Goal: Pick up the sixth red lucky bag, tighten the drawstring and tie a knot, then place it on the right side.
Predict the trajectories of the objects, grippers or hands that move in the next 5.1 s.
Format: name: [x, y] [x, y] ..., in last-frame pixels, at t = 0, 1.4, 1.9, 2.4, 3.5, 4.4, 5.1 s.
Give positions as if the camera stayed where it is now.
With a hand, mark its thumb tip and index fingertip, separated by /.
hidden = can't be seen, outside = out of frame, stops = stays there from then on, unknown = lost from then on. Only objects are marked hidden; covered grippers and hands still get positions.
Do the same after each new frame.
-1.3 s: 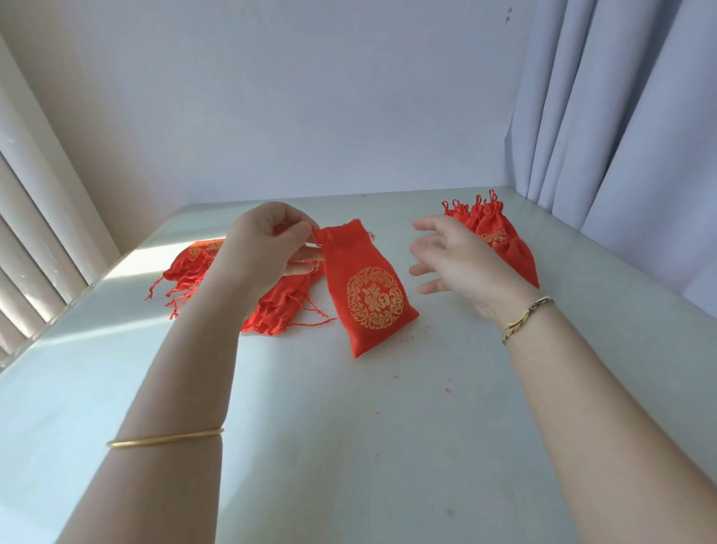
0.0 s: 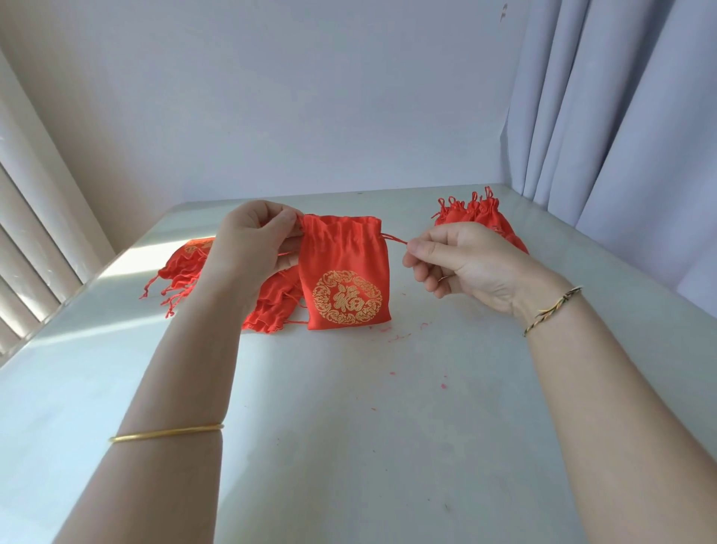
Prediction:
red drawstring bag with gold emblem: [346, 275] [369, 299] [369, 293] [365, 300] [367, 301] [363, 301] [359, 302]
left hand: [292, 211]/[306, 219] [374, 200]/[392, 211] [359, 187]/[370, 183] [360, 222]/[379, 202] [326, 215]/[329, 239] [367, 208]/[377, 213] [350, 207]/[352, 212]
right hand: [405, 243]/[405, 264] [399, 187]/[372, 186] [393, 194]/[394, 207] [388, 210]/[359, 209] [409, 197]/[422, 217] [396, 181]/[405, 207] [378, 219]/[383, 207]

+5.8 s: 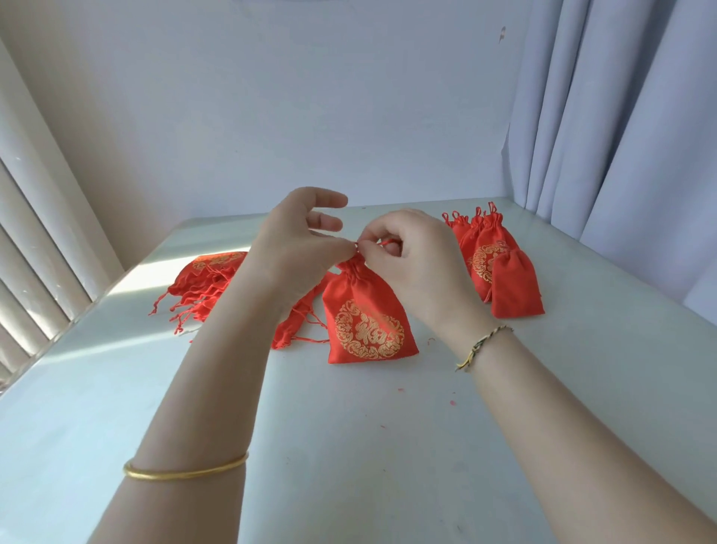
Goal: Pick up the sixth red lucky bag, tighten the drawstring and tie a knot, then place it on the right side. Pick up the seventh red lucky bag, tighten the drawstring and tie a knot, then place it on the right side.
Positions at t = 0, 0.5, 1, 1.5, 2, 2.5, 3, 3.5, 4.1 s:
red drawstring bag with gold emblem: [367, 316] [360, 322] [366, 320] [376, 315] [439, 307] [506, 282] [530, 281] stops
red drawstring bag with gold emblem: hidden hidden hidden hidden [266, 269] [266, 269] [266, 269] [280, 268] [396, 312]
left hand: [349, 247]/[349, 201] [368, 236]/[374, 229] [366, 240]/[367, 240] [346, 250]/[343, 262] [453, 236]/[458, 246] [489, 312]/[501, 296] [346, 280]/[356, 260] [262, 274]/[268, 267] [374, 247]/[365, 243]
right hand: [362, 242]/[357, 248] [369, 247]/[380, 252] [369, 245]/[373, 247] [393, 249]/[394, 254] [445, 324]/[460, 329] [524, 289]/[539, 286] [491, 270]/[499, 255] [358, 298]/[357, 285] [396, 238]/[394, 231]

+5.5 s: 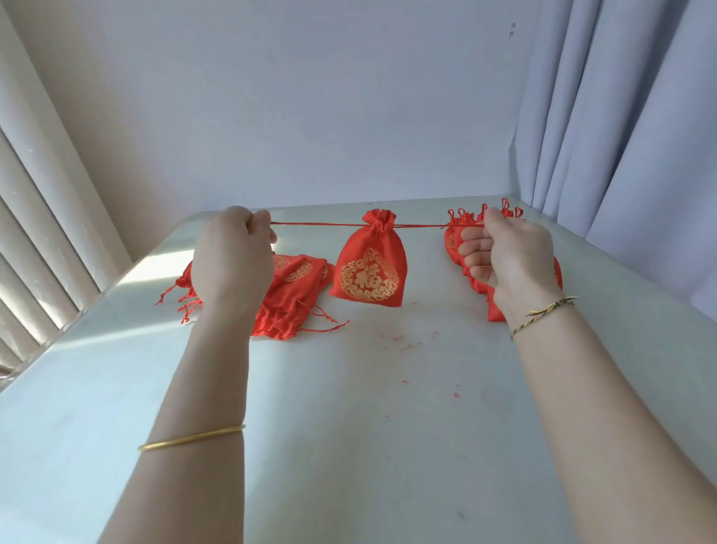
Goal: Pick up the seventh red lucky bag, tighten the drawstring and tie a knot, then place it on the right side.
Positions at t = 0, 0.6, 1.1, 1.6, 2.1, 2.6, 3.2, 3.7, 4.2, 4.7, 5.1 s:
red drawstring bag with gold emblem: [372, 264] [375, 294] [374, 304] [375, 297] [384, 312] [372, 311] [382, 299] [378, 293] [374, 309] stops
left hand: [254, 210]/[269, 235] [390, 233]/[398, 223] [382, 202]/[394, 219] [367, 199]/[383, 197] [372, 223]/[390, 198] [373, 217]/[388, 207] [338, 209]/[353, 261] [332, 178]/[360, 220] [388, 231]/[391, 249] [366, 218]/[373, 227] [358, 222]/[365, 232]
right hand: [490, 208]/[465, 232] [416, 150]/[393, 185] [409, 209]/[386, 181] [405, 216]/[404, 230] [395, 225]/[369, 225] [388, 222]/[386, 235] [429, 201]/[435, 222] [426, 229]/[433, 243] [419, 162]/[382, 210] [366, 240]/[381, 227] [363, 240]/[361, 233]

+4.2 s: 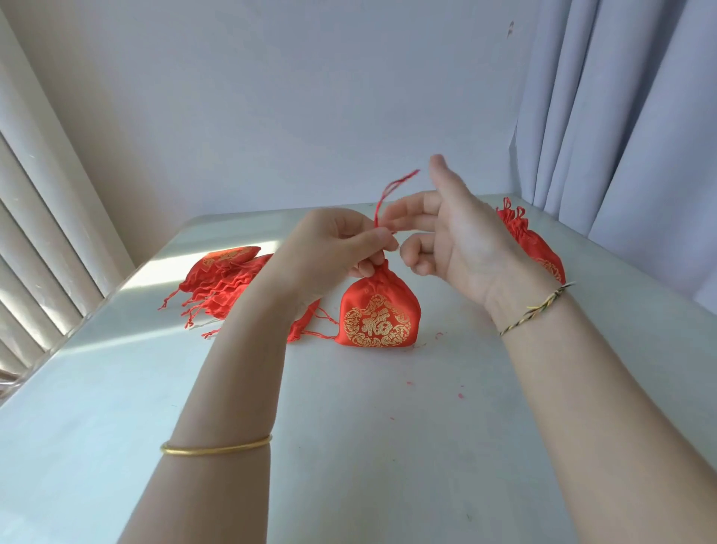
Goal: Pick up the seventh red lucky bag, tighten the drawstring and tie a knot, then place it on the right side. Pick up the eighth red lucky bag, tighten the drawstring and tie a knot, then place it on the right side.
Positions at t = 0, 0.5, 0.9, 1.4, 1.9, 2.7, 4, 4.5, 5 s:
red drawstring bag with gold emblem: [379, 311] [377, 307] [374, 307] [381, 297] [379, 297] [383, 301] [530, 292] [542, 286] [542, 286]
left hand: [391, 232]/[394, 250] [369, 220]/[376, 229] [360, 224]/[368, 234] [346, 218]/[350, 179] [380, 233]/[386, 219] [369, 249]/[369, 257] [522, 326]/[535, 318] [409, 294]/[423, 276] [266, 298]/[247, 276]
right hand: [421, 164]/[384, 212] [369, 242]/[384, 229] [366, 242]/[363, 235] [387, 233]/[389, 239] [382, 233]/[387, 237] [409, 236]/[413, 242] [572, 280]/[597, 273] [494, 295]/[492, 279] [372, 276]/[369, 262]

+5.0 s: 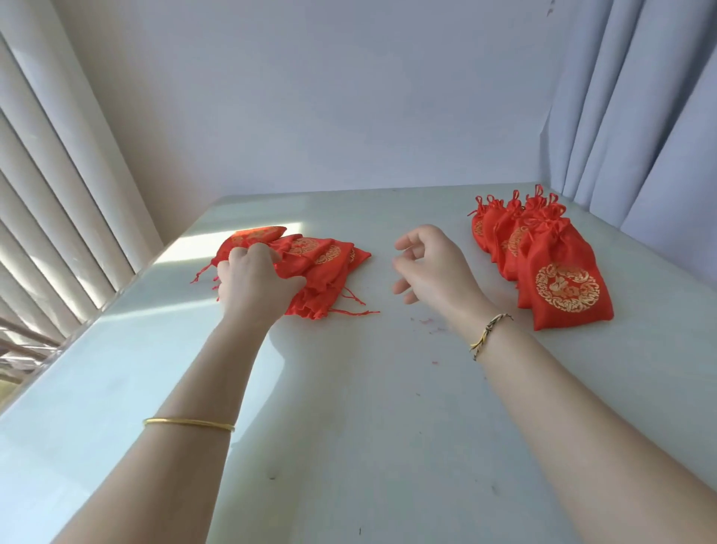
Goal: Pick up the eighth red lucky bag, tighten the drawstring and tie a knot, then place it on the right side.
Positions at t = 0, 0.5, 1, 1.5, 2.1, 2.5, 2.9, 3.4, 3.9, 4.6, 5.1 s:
red drawstring bag with gold emblem: [247, 240] [247, 240] [264, 235] [265, 241] [370, 261] [407, 277] [410, 275] [401, 272] [395, 245] [408, 293] [408, 284]
left hand: [294, 276]/[276, 254] [247, 244]/[258, 224] [244, 237]/[243, 227] [268, 260]/[264, 262] [379, 188]/[375, 194] [387, 221]/[385, 245] [362, 240]/[360, 250] [336, 213]/[349, 234] [286, 166]/[307, 196] [417, 185]/[426, 208] [401, 176]/[419, 178]
right hand: [400, 258]/[398, 244] [388, 265]/[383, 253] [387, 265]/[381, 255] [385, 268]/[380, 258] [385, 198]/[388, 165] [425, 216]/[422, 222] [449, 231]/[436, 228] [455, 224]/[448, 244] [501, 193]/[496, 203] [458, 136]/[416, 167] [425, 185]/[432, 189]

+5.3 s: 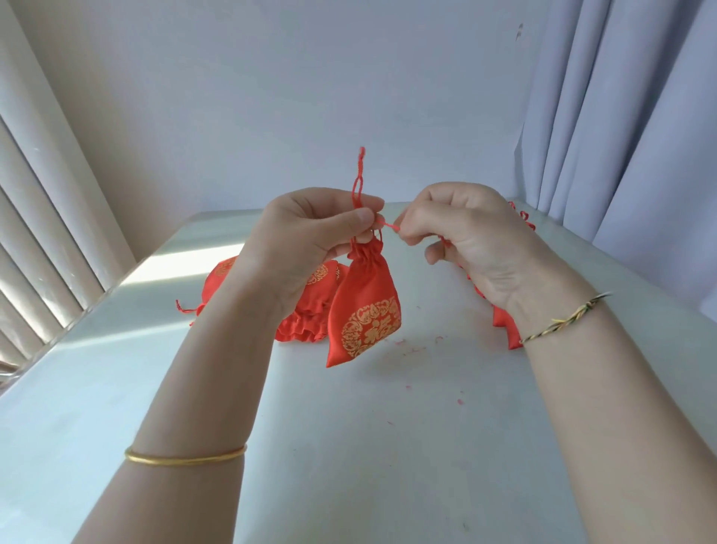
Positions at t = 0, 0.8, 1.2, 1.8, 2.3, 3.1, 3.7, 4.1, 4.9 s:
red drawstring bag with gold emblem: [364, 306] [361, 317] [386, 304] [373, 301] [377, 312] [374, 311] [375, 306] [376, 311] [374, 302]
left hand: [369, 217]/[381, 207] [367, 225]/[387, 208] [350, 222]/[361, 223] [298, 216]/[300, 227] [385, 251]/[384, 255] [358, 230]/[364, 239] [338, 229]/[353, 195] [380, 233]/[385, 224] [345, 241]/[349, 247]
right hand: [399, 229]/[405, 235] [372, 236]/[372, 238] [407, 214]/[415, 231] [411, 264]/[415, 271] [387, 203]/[389, 226] [360, 252]/[364, 243] [383, 243]/[386, 249] [383, 241]/[392, 248] [400, 249]/[403, 247]

